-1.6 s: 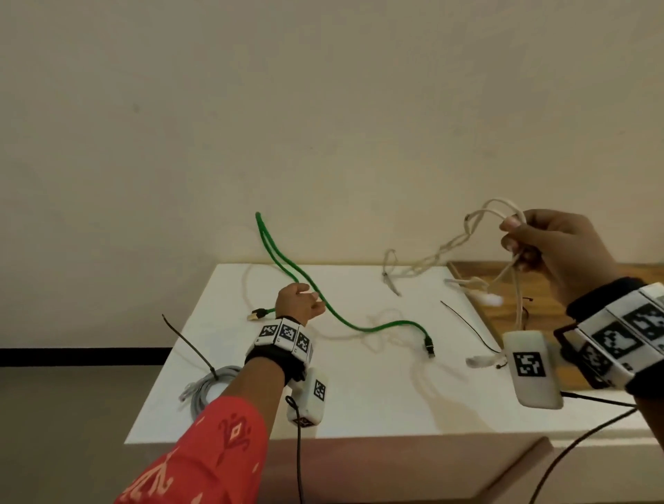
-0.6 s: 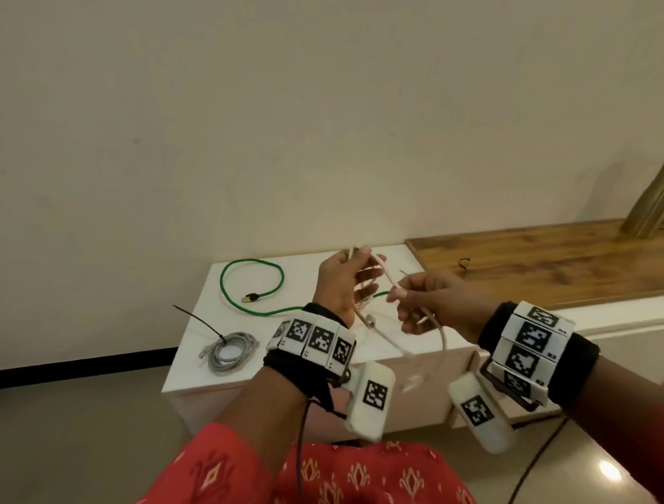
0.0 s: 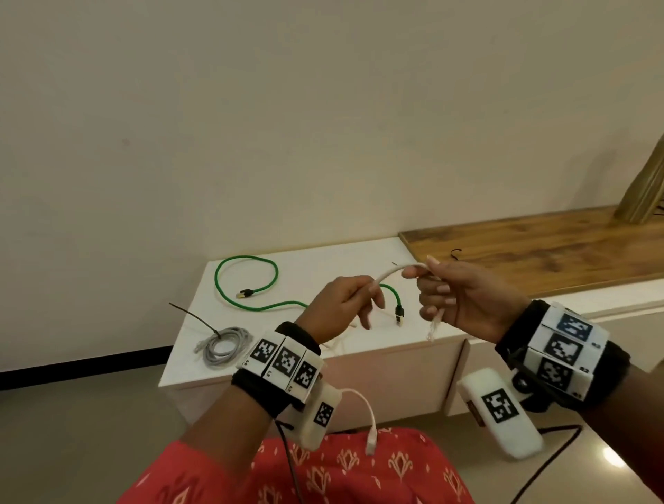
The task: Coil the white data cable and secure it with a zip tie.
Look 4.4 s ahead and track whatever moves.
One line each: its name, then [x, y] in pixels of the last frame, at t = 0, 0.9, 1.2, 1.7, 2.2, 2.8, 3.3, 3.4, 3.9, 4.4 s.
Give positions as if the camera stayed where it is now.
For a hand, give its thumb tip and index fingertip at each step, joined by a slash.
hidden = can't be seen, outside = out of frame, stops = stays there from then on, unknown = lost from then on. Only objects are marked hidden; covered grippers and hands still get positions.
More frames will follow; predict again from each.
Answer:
white data cable: [386, 279] [393, 337] [392, 343] [283, 335] [338, 333] [372, 350] [370, 347] [366, 347] [339, 378] [332, 324]
left hand: [378, 280]/[387, 302] [397, 350]/[378, 359] [402, 346]/[391, 342] [382, 344]/[340, 342] [347, 332]/[346, 341] [379, 426]/[378, 372] [343, 398]/[357, 372] [344, 362]/[356, 327] [329, 363]/[327, 379] [252, 365]/[257, 381]
right hand: [423, 254]/[407, 273] [409, 264]/[398, 274] [388, 299]/[394, 312] [366, 323]/[390, 355] [385, 285]/[393, 305] [420, 260]/[418, 269] [378, 326]/[372, 324] [373, 329]/[365, 319] [364, 351]/[397, 366] [404, 273]/[414, 293]

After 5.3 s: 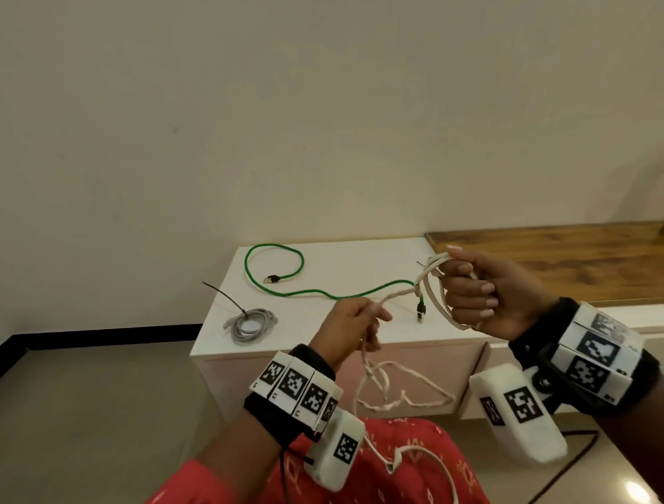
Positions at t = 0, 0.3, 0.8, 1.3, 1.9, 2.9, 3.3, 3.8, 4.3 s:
white data cable: [394, 307] [390, 297] [426, 285] [425, 325] [376, 354] [414, 286] [413, 302] [463, 260] [455, 272]
left hand: [380, 304]/[391, 318] [348, 267]/[355, 290] [397, 329]/[382, 356] [384, 352]/[388, 349] [375, 335]/[354, 339] [280, 278]/[266, 253] [366, 270]/[383, 272] [387, 350]/[390, 340] [396, 361]/[406, 350]
right hand: [439, 245]/[457, 268] [409, 280]/[430, 305] [463, 226]/[458, 237] [425, 275]/[425, 294] [392, 347]/[431, 365] [444, 255]/[462, 277] [419, 264]/[437, 289] [512, 207]/[508, 224] [428, 276]/[438, 288]

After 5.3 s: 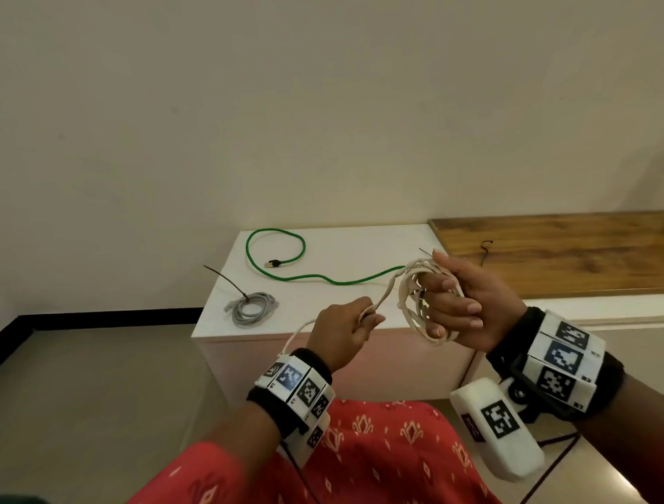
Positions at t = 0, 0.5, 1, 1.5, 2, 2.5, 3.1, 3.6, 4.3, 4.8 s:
white data cable: [418, 298] [465, 244] [462, 256] [427, 286] [413, 308] [453, 265] [440, 259] [408, 326] [411, 340] [395, 334]
left hand: [386, 316]/[369, 325] [353, 310]/[346, 299] [379, 354]/[373, 352] [381, 326]/[375, 327] [352, 290]/[345, 307] [350, 337]/[358, 333] [400, 341]/[403, 328] [399, 312]/[382, 310] [378, 284]/[393, 304] [364, 271]/[382, 294]
right hand: [418, 250]/[431, 285] [490, 201]/[491, 218] [491, 207]/[478, 221] [398, 301]/[415, 312] [400, 286]/[426, 320] [468, 224]/[477, 244] [420, 263]/[412, 282] [396, 280]/[394, 344] [388, 288]/[393, 335] [392, 282]/[385, 308]

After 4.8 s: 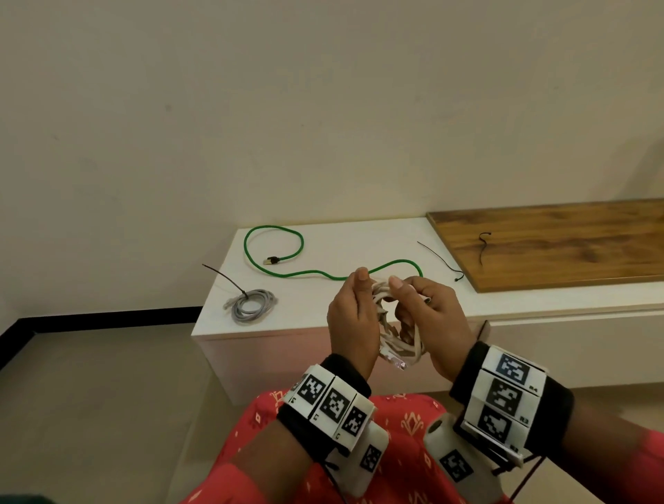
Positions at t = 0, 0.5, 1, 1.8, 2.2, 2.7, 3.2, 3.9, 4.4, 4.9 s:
white data cable: [395, 327] [405, 317] [404, 316] [371, 285] [375, 286] [370, 289] [378, 302] [374, 307] [359, 305] [372, 306]
black zip tie: [442, 260] [442, 260] [442, 260] [442, 260] [442, 260] [437, 253] [398, 305] [379, 309] [394, 355] [383, 312]
left hand: [363, 265]/[381, 288] [385, 295]/[409, 297] [385, 301]/[406, 302] [353, 270]/[364, 279] [359, 273]/[369, 280] [354, 275]/[363, 282] [360, 288]/[368, 296] [364, 297]/[371, 306] [346, 297]/[348, 297] [365, 303]/[364, 298]
right hand: [391, 276]/[385, 302] [414, 273]/[400, 295] [418, 276]/[400, 294] [476, 275]/[476, 277] [467, 274]/[457, 273] [432, 272]/[436, 275] [397, 297]/[390, 300] [380, 304]/[381, 305] [379, 321]/[375, 323] [383, 311]/[403, 323]

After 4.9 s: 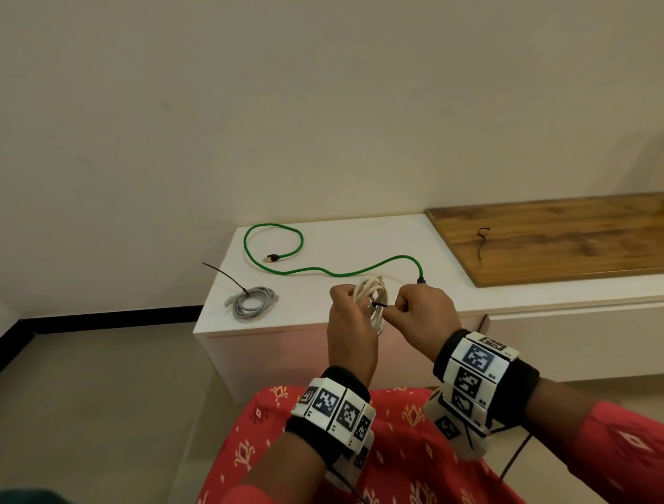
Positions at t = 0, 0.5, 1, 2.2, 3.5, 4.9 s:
white data cable: [371, 299] [370, 292] [372, 295] [367, 315] [387, 324] [395, 339]
black zip tie: [383, 306] [405, 354] [405, 356] [386, 322] [394, 324] [384, 252]
left hand: [365, 296]/[363, 291] [373, 296]/[357, 290] [365, 297]/[363, 292] [359, 291]/[361, 295] [383, 309]/[385, 305] [385, 311]/[394, 326]
right hand: [382, 304]/[402, 316] [377, 306]/[365, 315] [373, 313]/[365, 310] [364, 303]/[373, 316] [378, 291]/[381, 294] [380, 270]/[390, 281]

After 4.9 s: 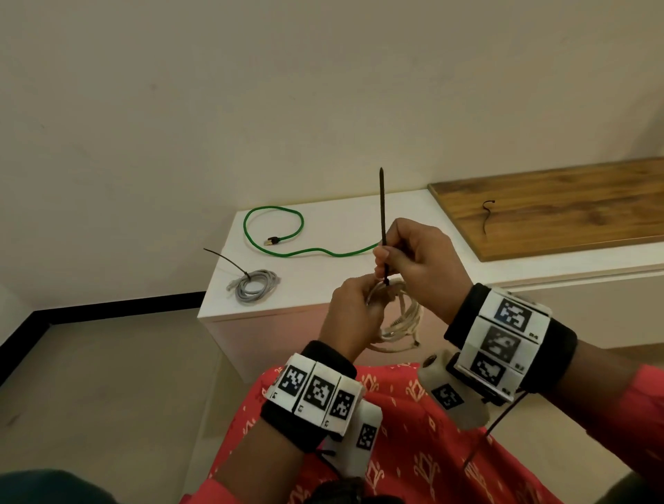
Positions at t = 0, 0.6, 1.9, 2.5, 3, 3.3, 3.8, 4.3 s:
white data cable: [396, 315] [362, 306] [350, 295] [354, 312] [319, 282] [315, 279] [316, 283] [319, 283]
black zip tie: [383, 227] [361, 242] [357, 226] [360, 236] [291, 251] [294, 257] stops
left hand: [386, 287]/[396, 302] [364, 281]/[362, 298] [354, 276]/[351, 285] [354, 286]/[355, 289] [318, 269]/[309, 269] [307, 267]/[306, 269] [301, 266]/[305, 273] [304, 276]/[309, 289]
right hand: [379, 245]/[388, 255] [358, 251]/[358, 251] [352, 236]/[338, 237] [353, 250]/[340, 255] [331, 283]/[330, 266] [325, 281]/[325, 266] [326, 285]/[326, 272] [332, 283]/[325, 274]

